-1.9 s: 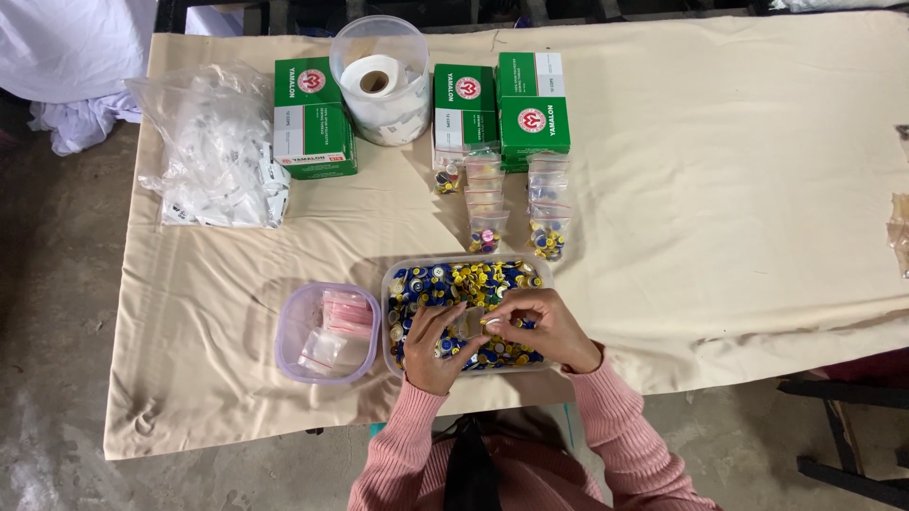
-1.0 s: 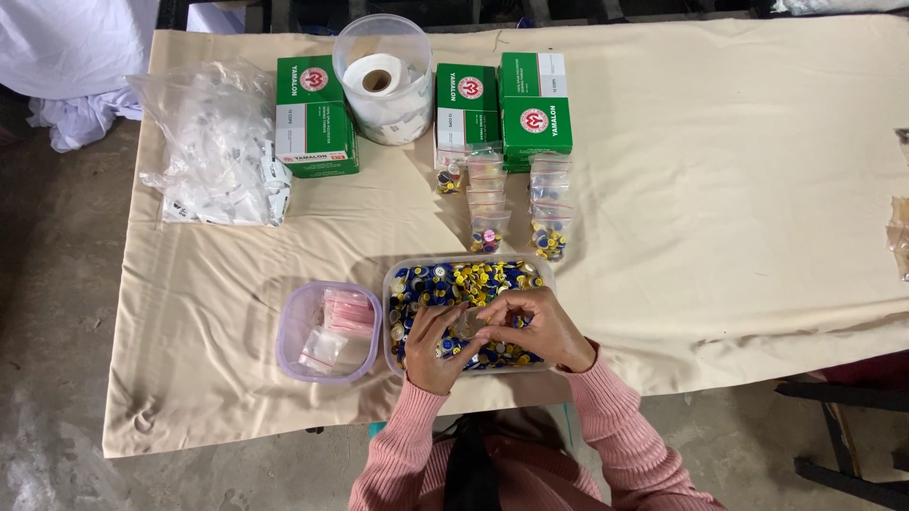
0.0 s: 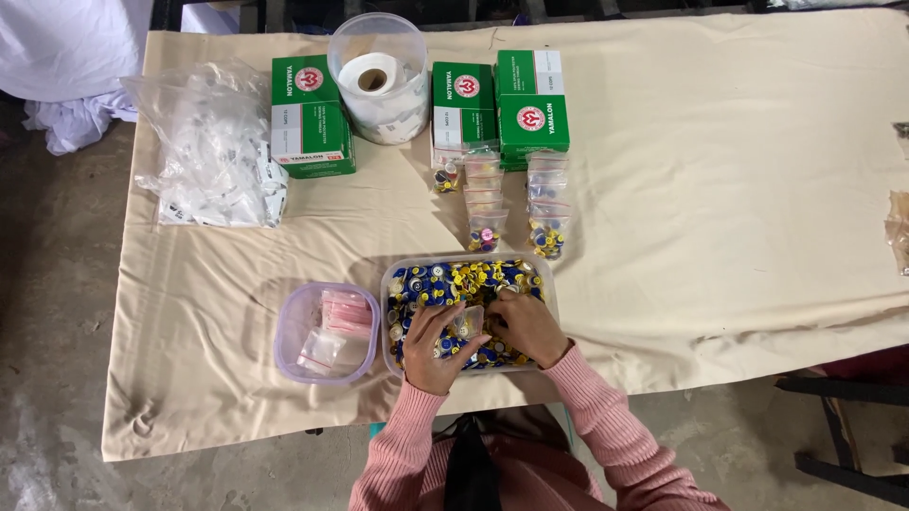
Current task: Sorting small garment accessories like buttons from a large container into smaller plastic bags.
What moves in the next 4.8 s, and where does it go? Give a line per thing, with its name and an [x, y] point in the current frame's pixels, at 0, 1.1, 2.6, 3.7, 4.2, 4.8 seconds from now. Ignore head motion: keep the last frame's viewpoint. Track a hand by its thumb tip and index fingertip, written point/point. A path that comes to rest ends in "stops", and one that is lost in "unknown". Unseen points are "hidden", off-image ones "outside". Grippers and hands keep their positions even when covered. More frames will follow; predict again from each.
right hand: [493, 324]/[490, 317] [485, 322]/[475, 308] [506, 303]/[504, 304] [494, 313]/[490, 310] [486, 311]/[481, 310] [475, 311]/[476, 306]

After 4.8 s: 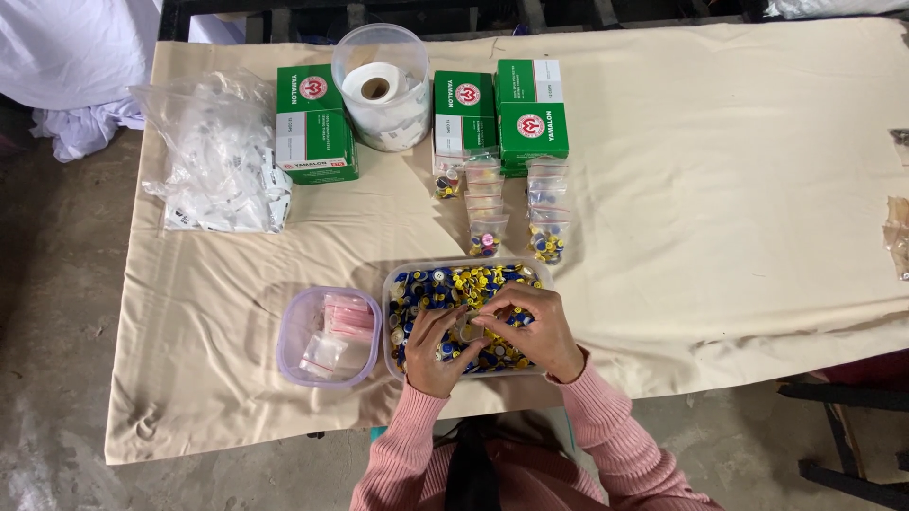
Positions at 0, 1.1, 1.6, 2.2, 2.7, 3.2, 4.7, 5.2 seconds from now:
small blue button: hidden hidden [500, 303] [485, 316] [477, 320] [472, 316] hidden hidden
right hand: [476, 314]/[477, 308] [496, 323]/[492, 310] [499, 307]/[500, 301] [482, 321]/[478, 310] [481, 323]/[474, 316] [477, 315]/[478, 309] [497, 300]/[496, 295] [496, 318]/[489, 306]

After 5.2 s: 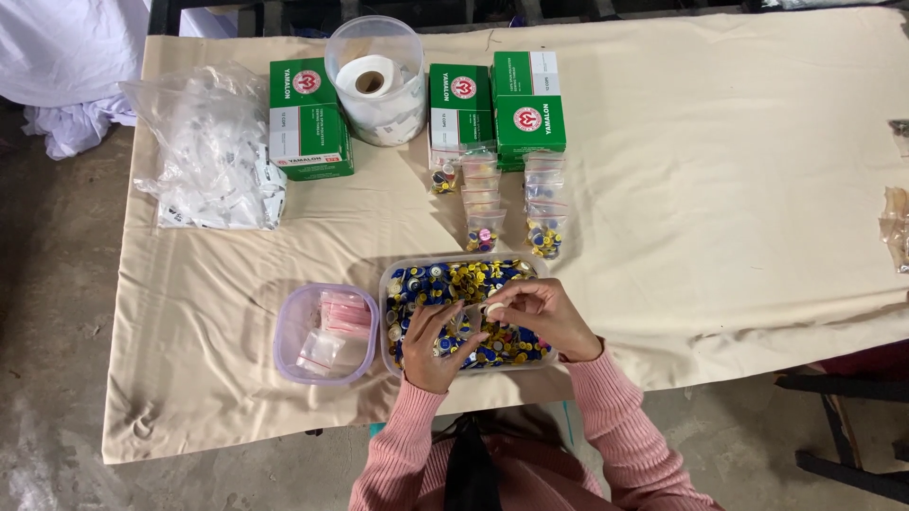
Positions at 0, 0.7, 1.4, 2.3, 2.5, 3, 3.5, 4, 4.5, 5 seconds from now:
round white button: [496, 309] [480, 314] [464, 327] [463, 326] [463, 327] hidden hidden hidden hidden hidden
round white button: hidden hidden hidden [500, 292] [506, 304] [487, 320] [487, 317] [482, 313] [471, 317] hidden
left hand: [483, 332]/[462, 306] [482, 331]/[462, 307] [483, 331]/[462, 304] [483, 332]/[462, 305] [484, 332]/[463, 305] [484, 332]/[462, 305] [484, 332]/[462, 309] [484, 331]/[463, 306] [481, 330]/[463, 304] [463, 321]/[439, 294]
right hand: [492, 314]/[485, 302] [480, 317]/[472, 306] [496, 283]/[491, 277] [498, 296]/[500, 292] [500, 309]/[501, 305] [483, 324]/[478, 316] [483, 321]/[473, 309] [478, 318]/[472, 305] [473, 319]/[465, 306] [458, 330]/[455, 311]

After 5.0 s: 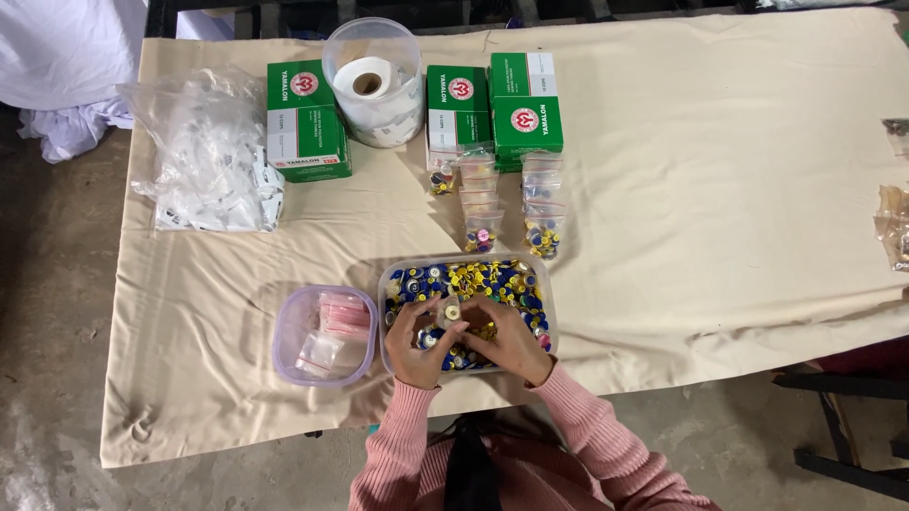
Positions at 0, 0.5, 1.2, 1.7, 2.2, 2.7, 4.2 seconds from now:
small clear zip bag: [450, 312] [474, 315] [475, 326] [470, 323] [472, 320] [424, 192] [446, 183]
left hand: [463, 322]/[439, 294] [451, 313]/[460, 313] [461, 320]/[457, 297] [461, 318]/[462, 309] [457, 317]/[463, 320] [419, 188]/[416, 184] [358, 220]/[347, 210]
right hand: [457, 331]/[455, 312] [472, 314]/[465, 300] [474, 308]/[469, 309] [467, 316]/[470, 326] [472, 310]/[474, 302] [523, 294]/[518, 286] [532, 305]/[528, 302]

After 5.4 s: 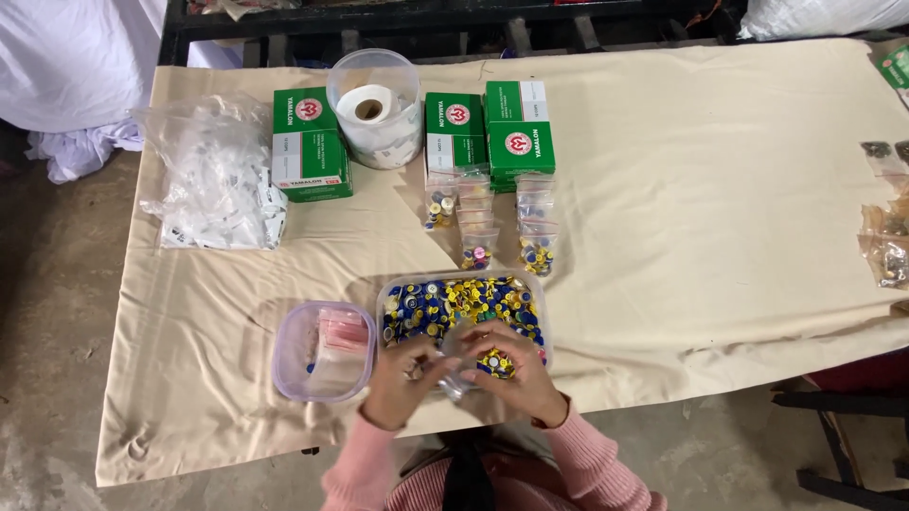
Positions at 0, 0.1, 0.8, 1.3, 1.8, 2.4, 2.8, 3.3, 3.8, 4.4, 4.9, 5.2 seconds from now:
small clear zip bag: [453, 378] [464, 384] [484, 360] [475, 342] [481, 363] [462, 329] [477, 330] [470, 339] [452, 339] [470, 317] [471, 312] [473, 338]
left hand: [458, 362]/[446, 365] [470, 360]/[457, 374] [474, 370]/[477, 360] [463, 358]/[464, 361] [484, 364]/[481, 368] [484, 352]/[478, 361] [443, 338]/[429, 317] [482, 347]/[486, 330] [469, 336]/[450, 310] [467, 326]/[453, 297] [456, 330]/[464, 320] [474, 340]/[475, 330]
right hand: [462, 374]/[465, 359] [466, 365]/[463, 342] [491, 345]/[493, 348] [489, 351]/[492, 342] [480, 360]/[476, 350] [478, 347]/[477, 339] [506, 338]/[499, 327] [483, 354]/[486, 338] [487, 341]/[488, 340] [472, 348]/[484, 346] [484, 323]/[478, 304] [493, 324]/[486, 306]

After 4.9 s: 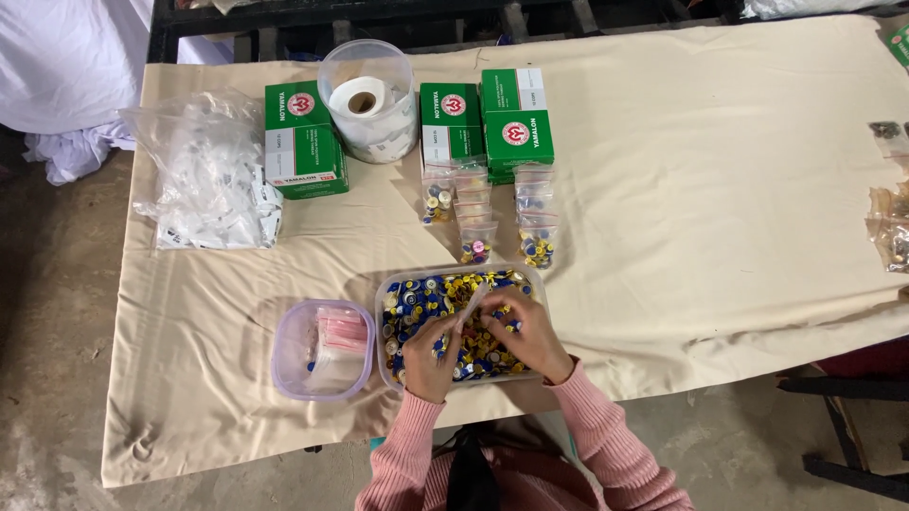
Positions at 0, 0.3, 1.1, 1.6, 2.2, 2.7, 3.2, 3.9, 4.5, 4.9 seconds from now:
small clear zip bag: [472, 307] [473, 333] [476, 336] [474, 338] [451, 331] stops
round pink button: hidden hidden hidden hidden hidden [497, 325] [480, 328] [475, 321] [471, 323] hidden
left hand: [456, 325]/[465, 314] [475, 335]/[476, 324] [485, 333]/[475, 309] [464, 329]/[476, 317] [472, 329]/[453, 305] [478, 336]/[463, 310] stops
right hand: [484, 317]/[478, 299] [493, 319]/[486, 301] [490, 320]/[486, 328] [473, 335]/[477, 321] [495, 347]/[495, 346] [496, 333]/[490, 324] [483, 332]/[478, 327] [475, 327]/[471, 319] [471, 325]/[466, 319] [481, 314]/[472, 303]

